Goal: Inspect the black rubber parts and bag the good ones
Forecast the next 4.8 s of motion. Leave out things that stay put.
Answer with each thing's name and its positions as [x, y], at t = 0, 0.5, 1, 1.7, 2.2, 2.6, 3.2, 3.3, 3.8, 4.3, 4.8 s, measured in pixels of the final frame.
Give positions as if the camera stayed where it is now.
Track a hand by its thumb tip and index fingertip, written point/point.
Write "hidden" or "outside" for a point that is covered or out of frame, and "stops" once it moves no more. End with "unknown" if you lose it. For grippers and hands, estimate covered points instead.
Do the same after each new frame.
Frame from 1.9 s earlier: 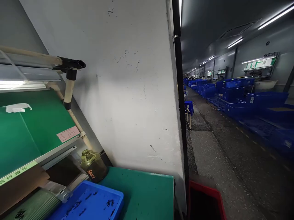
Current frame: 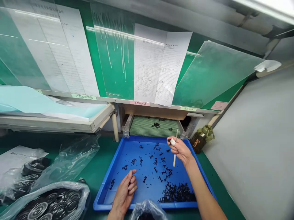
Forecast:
thin trimming tool with pale handle: [175, 150] hidden hidden hidden hidden hidden hidden hidden outside outside outside
small black rubber part: [169, 142] [168, 208] outside [161, 213] [156, 205] [152, 199] [152, 194] [154, 195] [156, 197] [155, 201] [160, 205]
left hand: [133, 172]/[135, 172] [160, 206]/[166, 212] [162, 219]/outside [161, 217]/[161, 210] [155, 204]/[157, 202] [151, 198]/[156, 196] [152, 193]/[154, 194] [153, 194]/[154, 191] [155, 197]/[156, 191] [153, 198]/[158, 196] [160, 207]/[164, 200]
right hand: [169, 140]/[166, 140] [174, 210]/[168, 205] [190, 218]/[182, 209] outside/[179, 205] [173, 208]/[163, 194] [168, 208]/[157, 197] [170, 207]/[160, 196] [171, 209]/[160, 197] [172, 213]/[160, 200] [173, 217]/[162, 207] [174, 218]/[162, 206]

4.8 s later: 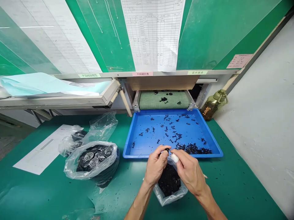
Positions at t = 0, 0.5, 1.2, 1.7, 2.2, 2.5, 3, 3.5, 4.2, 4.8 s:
thin trimming tool with pale handle: [194, 168] [193, 168] hidden hidden [168, 94] hidden hidden hidden hidden [195, 166]
small black rubber part: [167, 150] [168, 150] [160, 136] [149, 134] [147, 137] hidden hidden hidden hidden hidden
small black rubber part: hidden hidden hidden hidden hidden hidden [161, 132] [161, 148] [161, 150] [163, 145]
left hand: [167, 151]/[171, 148] [167, 153]/[172, 149] [159, 134]/[161, 136] [148, 134]/[150, 132] [147, 132]/[149, 133] [149, 131]/[150, 132] [158, 130]/[162, 132] [159, 148]/[163, 143] [159, 150]/[161, 146] [163, 146]/[163, 142]
right hand: [179, 158]/[169, 151] [179, 158]/[168, 153] [177, 134]/[174, 134] [179, 112]/[176, 112] [170, 95]/[166, 94] [168, 95]/[165, 95] [165, 133]/[158, 131] [182, 155]/[172, 143] [181, 159]/[169, 151] [178, 155]/[168, 147]

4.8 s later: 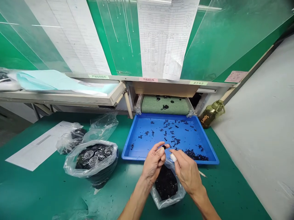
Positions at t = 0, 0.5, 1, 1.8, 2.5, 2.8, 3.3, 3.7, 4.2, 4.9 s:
thin trimming tool with pale handle: [194, 169] [193, 172] [194, 178] [195, 184] [203, 196] stops
small black rubber part: [164, 147] [166, 147] [166, 142] hidden hidden hidden hidden hidden hidden hidden
black rubber disc: hidden hidden [167, 124] [167, 124] [164, 123] [172, 129] [173, 141] [159, 140] [157, 140] [154, 137]
left hand: [164, 148]/[164, 145] [167, 149]/[166, 146] [166, 140]/[166, 140] [152, 142]/[152, 144] [147, 135]/[147, 140] [149, 136]/[149, 140] [159, 139]/[158, 142] [159, 140]/[158, 144] [157, 139]/[156, 145] [153, 136]/[152, 143]
right hand: [177, 159]/[169, 150] [175, 156]/[169, 149] [172, 146]/[167, 147] [199, 184]/[192, 179] [163, 125]/[162, 124] [173, 131]/[171, 129] [172, 140]/[170, 138] [161, 143]/[159, 139] [162, 144]/[157, 141] [163, 130]/[158, 127]

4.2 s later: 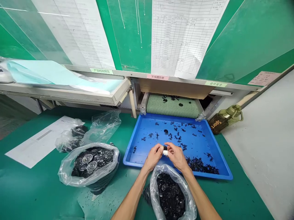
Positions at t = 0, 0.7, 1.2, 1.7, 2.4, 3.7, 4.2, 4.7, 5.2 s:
black rubber disc: [165, 149] [160, 144] [164, 150] hidden hidden hidden hidden hidden hidden
black rubber disc: [166, 131] [166, 130] [175, 140] [174, 170] [185, 169] [163, 157] [154, 144] [153, 148] hidden
black rubber disc: [181, 105] [181, 105] [181, 105] [181, 105] [181, 105] [181, 105] [181, 105] [167, 125] [157, 144]
left hand: [163, 146]/[162, 152] [159, 141]/[158, 148] [163, 145]/[159, 151] [178, 178]/[179, 181] [176, 187]/[180, 188] [164, 153]/[164, 158] [155, 141]/[154, 142] [155, 140]/[156, 139] [156, 141]/[156, 147]
right hand: [168, 152]/[163, 147] [168, 133]/[163, 129] [176, 139]/[173, 137] [179, 176]/[175, 165] [193, 177]/[189, 166] [167, 158]/[162, 158] [182, 115]/[178, 111] [170, 124]/[166, 121] [160, 141]/[156, 144]

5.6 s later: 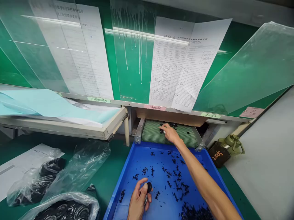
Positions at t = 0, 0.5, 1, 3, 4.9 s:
black rubber disc: [162, 130] [166, 141] [153, 193] hidden hidden
left hand: [148, 183]/[149, 181] [147, 182]/[149, 181] [154, 190]/[154, 195] [151, 185]/[152, 181] [151, 183]/[152, 180]
right hand: [167, 134]/[160, 130] [170, 144]/[163, 141] [161, 196]/[153, 193] [167, 149]/[161, 142] [181, 140]/[177, 135]

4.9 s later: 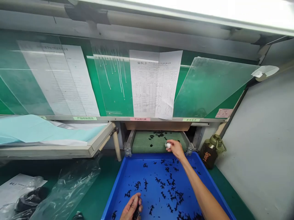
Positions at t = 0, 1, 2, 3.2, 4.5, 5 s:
black rubber disc: [151, 145] [151, 145] [151, 145] [152, 173] outside outside
left hand: [140, 196]/[143, 194] [138, 194]/[141, 200] [145, 203]/[145, 211] outside outside outside
right hand: [170, 146]/[165, 142] [164, 151]/[159, 148] [149, 208]/[143, 204] [153, 174]/[150, 169] outside outside

